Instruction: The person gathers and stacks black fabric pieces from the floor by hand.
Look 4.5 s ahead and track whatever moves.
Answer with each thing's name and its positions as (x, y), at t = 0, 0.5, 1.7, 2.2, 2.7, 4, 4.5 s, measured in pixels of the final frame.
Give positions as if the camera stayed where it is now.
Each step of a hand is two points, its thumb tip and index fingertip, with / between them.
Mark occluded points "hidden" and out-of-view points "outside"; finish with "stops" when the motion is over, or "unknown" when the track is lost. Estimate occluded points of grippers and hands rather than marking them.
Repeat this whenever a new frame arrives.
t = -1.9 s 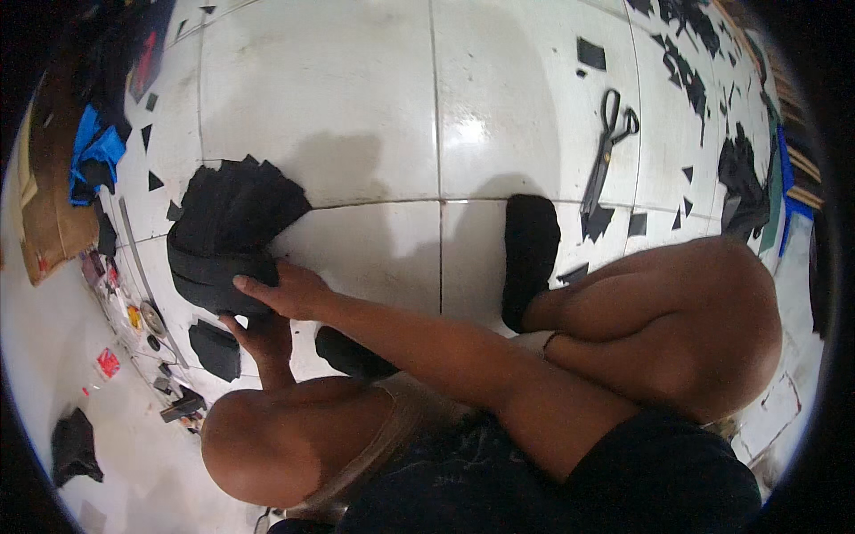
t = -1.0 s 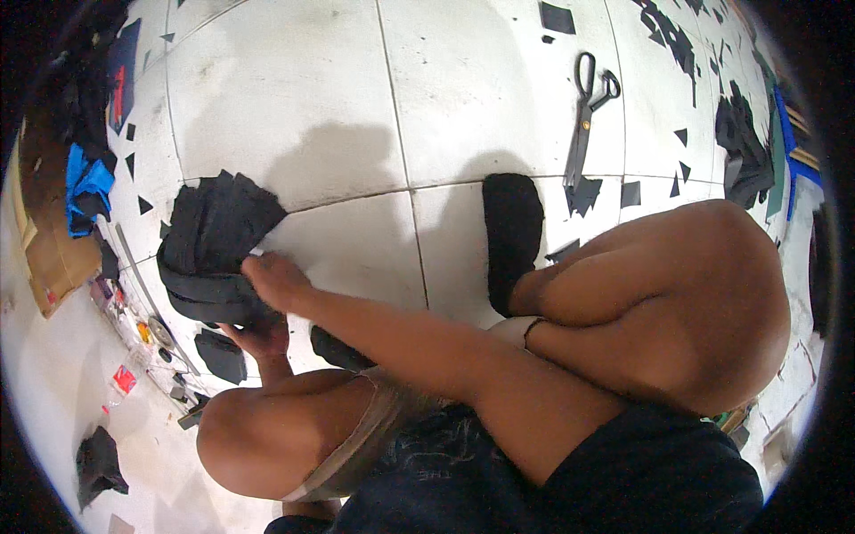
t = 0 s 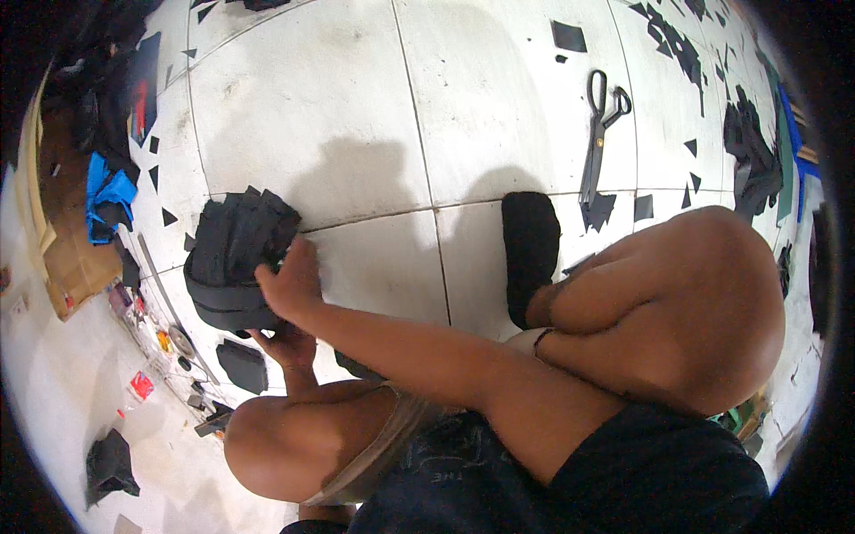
stack of black fabric pieces: (239, 259) (247, 260) (259, 250) (258, 252) (263, 250) (251, 259) (256, 261)
left hand: (252, 324)/(278, 295) (260, 327)/(296, 301) (212, 284)/(244, 278) (211, 286)/(240, 275) (211, 287)/(237, 268) (212, 304)/(233, 284) (214, 308)/(234, 288)
right hand: (270, 266)/(304, 232) (260, 210)/(291, 182) (258, 182)/(274, 196) (239, 200)/(291, 186) (244, 190)/(286, 184) (251, 230)/(271, 195) (261, 195)/(284, 199)

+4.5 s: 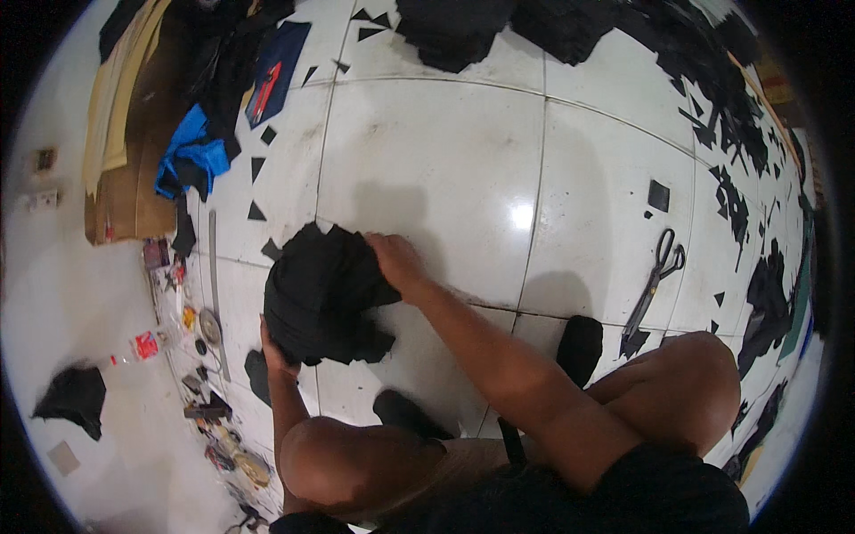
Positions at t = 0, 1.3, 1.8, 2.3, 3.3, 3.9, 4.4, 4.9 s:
stack of black fabric pieces: (325, 294) (325, 297) (322, 297) (324, 297) (332, 293) (362, 299) (362, 304) (369, 331)
left hand: (261, 318)/(284, 306) (267, 311)/(293, 298) (268, 307)/(295, 298) (268, 313)/(295, 298) (277, 308)/(298, 294) (307, 320)/(328, 306) (313, 327)/(332, 317) (304, 324)/(323, 311)
right hand: (361, 241)/(373, 249) (341, 265)/(368, 250) (339, 263)/(370, 246) (347, 259)/(369, 248) (355, 252)/(372, 244) (393, 254)/(410, 242) (388, 272)/(416, 254) (377, 282)/(398, 270)

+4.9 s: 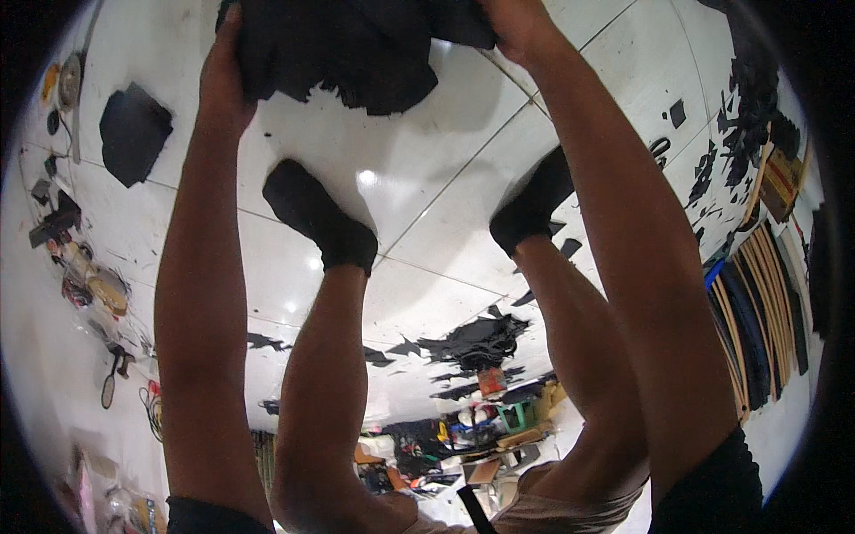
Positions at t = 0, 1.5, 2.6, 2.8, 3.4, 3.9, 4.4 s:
stack of black fabric pieces: (345, 40) (379, 248) (387, 319) (386, 325) (387, 326) (383, 326) (393, 316)
left hand: (236, 16)/(264, 14) (318, 234)/(328, 203) (348, 316)/(350, 288) (351, 321)/(355, 297) (353, 321)/(357, 297) (350, 320)/(352, 293) (355, 318)/(350, 287)
right hand: outside (438, 249)/(442, 223) (427, 330)/(431, 305) (427, 333)/(429, 311) (427, 338)/(431, 314) (429, 340)/(430, 315) (433, 328)/(436, 305)

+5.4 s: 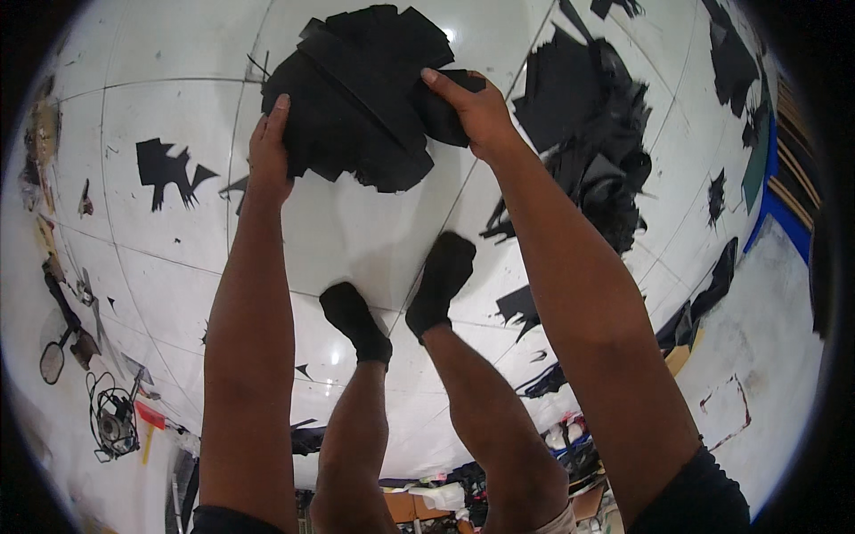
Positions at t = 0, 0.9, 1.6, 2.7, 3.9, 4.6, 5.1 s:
stack of black fabric pieces: (361, 97) (387, 308) (416, 383) (450, 433) (466, 453) (469, 460) (478, 470)
left hand: (283, 101)/(302, 107) (336, 310)/(342, 289) (384, 389)/(377, 366) (433, 437)/(430, 425) (459, 455)/(454, 448) (467, 463)/(463, 456) (481, 474)/(477, 466)
right hand: (429, 76)/(437, 83) (430, 312)/(435, 294) (445, 393)/(448, 375) (466, 438)/(468, 427) (473, 457)/(473, 451) (474, 463)/(473, 456) (480, 473)/(478, 467)

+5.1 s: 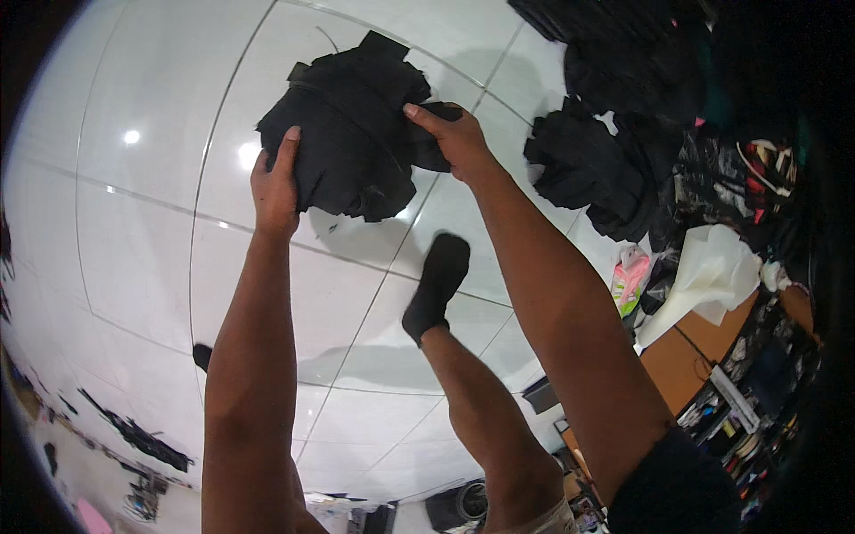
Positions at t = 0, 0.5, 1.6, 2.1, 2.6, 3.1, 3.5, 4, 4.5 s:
stack of black fabric pieces: (350, 129) (486, 79) (492, 73) (518, 76) (516, 78) (516, 77) (503, 78) (507, 78) (510, 76)
left hand: (297, 133)/(296, 141) (490, 35)/(461, 48) (485, 30)/(435, 36) (562, 49)/(557, 29) (546, 74)/(546, 59) (551, 62)/(545, 56) (565, 45)/(549, 41) (529, 43)/(513, 26) (522, 43)/(505, 24)
right hand: (411, 114)/(422, 119) (543, 90)/(539, 105) (568, 90)/(571, 109) (562, 93)/(578, 108) (558, 88)/(588, 97) (568, 75)/(577, 73) (532, 67)/(545, 67) (547, 65)/(548, 62) (531, 89)/(551, 67)

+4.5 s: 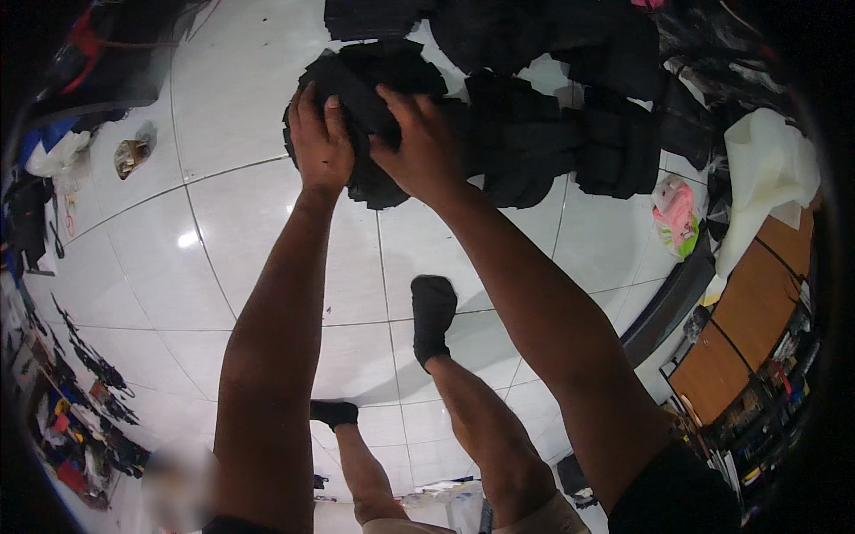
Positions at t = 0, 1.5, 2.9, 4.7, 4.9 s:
left hand: (333, 100)/(314, 83) (352, 439)/(348, 430) (296, 532)/(304, 527) (164, 486)/(166, 483) (165, 482)/(166, 481)
right hand: (377, 141)/(382, 95) (551, 213)/(558, 201) (102, 398)/(100, 387) (104, 430)/(104, 428) (95, 432)/(94, 428)

